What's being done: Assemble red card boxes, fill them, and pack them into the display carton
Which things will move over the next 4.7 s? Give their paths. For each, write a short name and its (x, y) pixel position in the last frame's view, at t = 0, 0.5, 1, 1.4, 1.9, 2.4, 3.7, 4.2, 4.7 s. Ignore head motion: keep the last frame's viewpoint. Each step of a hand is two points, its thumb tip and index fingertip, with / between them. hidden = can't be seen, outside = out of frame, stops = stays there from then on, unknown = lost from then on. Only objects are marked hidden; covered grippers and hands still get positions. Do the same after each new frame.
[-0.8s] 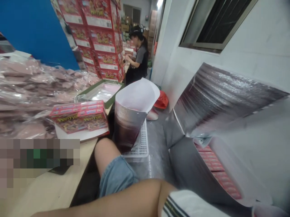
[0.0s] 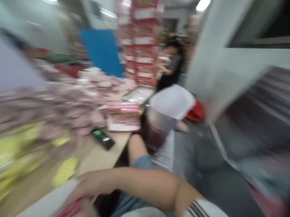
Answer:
red card box: hidden hidden outside outside outside (81, 169) (103, 166) stops

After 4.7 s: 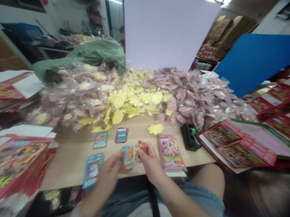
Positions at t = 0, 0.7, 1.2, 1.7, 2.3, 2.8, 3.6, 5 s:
red card box: (170, 153) (153, 157) (141, 147) (146, 153) (159, 159) (183, 196) (168, 210) (171, 151)
bagged yellow toy: (155, 129) (151, 132) (163, 146) hidden hidden hidden hidden hidden
small bunch of trading cards: (135, 154) (159, 128) (173, 142) (178, 147) hidden hidden hidden hidden
left hand: (116, 160)/(120, 157) (160, 177)/(164, 142) (154, 159)/(151, 130) (162, 163)/(158, 136) (171, 171)/(162, 138) (177, 196)/(170, 178) (173, 196)/(152, 157) (153, 160)/(154, 142)
right hand: (141, 149)/(140, 144) (161, 125)/(161, 127) (179, 140)/(179, 142) (182, 143)/(179, 145) (174, 155)/(167, 150) (194, 172)/(180, 164) (177, 205)/(160, 181) (176, 164)/(177, 149)

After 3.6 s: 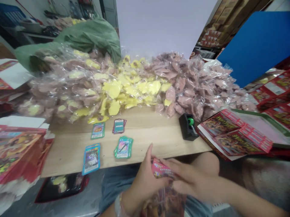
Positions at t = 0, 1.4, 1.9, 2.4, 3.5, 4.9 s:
red card box: (163, 193) (171, 140) (164, 136) (235, 126) hidden hidden
red card box: hidden outside (133, 155) (213, 153) (186, 166) (181, 142)
left hand: (168, 181)/(150, 146) (150, 148)/(151, 131) unknown
right hand: (172, 189)/(156, 167) (173, 152)/(175, 138) (161, 139)/(165, 133) (235, 119)/(248, 122) (195, 144)/(178, 145) (194, 129)/(192, 131)

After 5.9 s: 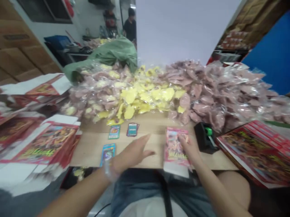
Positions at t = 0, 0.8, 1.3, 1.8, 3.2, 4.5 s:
red card box: (177, 149) (172, 145) (178, 145) (169, 139) (186, 167) (183, 142)
left hand: (150, 150)/(150, 136) (109, 159)/(113, 159) (186, 158)/(192, 146) (178, 150)/(180, 125) (190, 169)/(179, 133) (181, 142)/(188, 145)
right hand: (183, 137)/(182, 138) (140, 150)/(136, 150) (211, 147)/(204, 147) unknown

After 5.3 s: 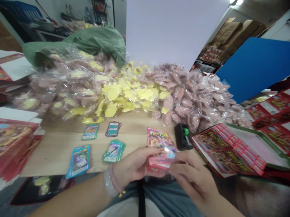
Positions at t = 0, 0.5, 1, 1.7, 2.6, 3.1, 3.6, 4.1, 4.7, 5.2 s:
red card box: (160, 151) (163, 152) (166, 156) (163, 154) (168, 157) (165, 151) (162, 170) (154, 199) (150, 204) (147, 199)
left hand: (163, 149)/(167, 151) (161, 150)/(167, 152) (163, 154)/(172, 161) (168, 162)/(169, 151) (171, 168)/(175, 161) (168, 174)/(163, 149) (141, 180)/(140, 162) (153, 183)/(143, 155) (152, 200)/(147, 157) (153, 187)/(154, 157)
right hand: (177, 172)/(170, 173) (187, 174)/(184, 164) (188, 181)/(187, 171) (179, 184)/(174, 176) (177, 183)/(176, 178) (169, 167)/(177, 149) unknown

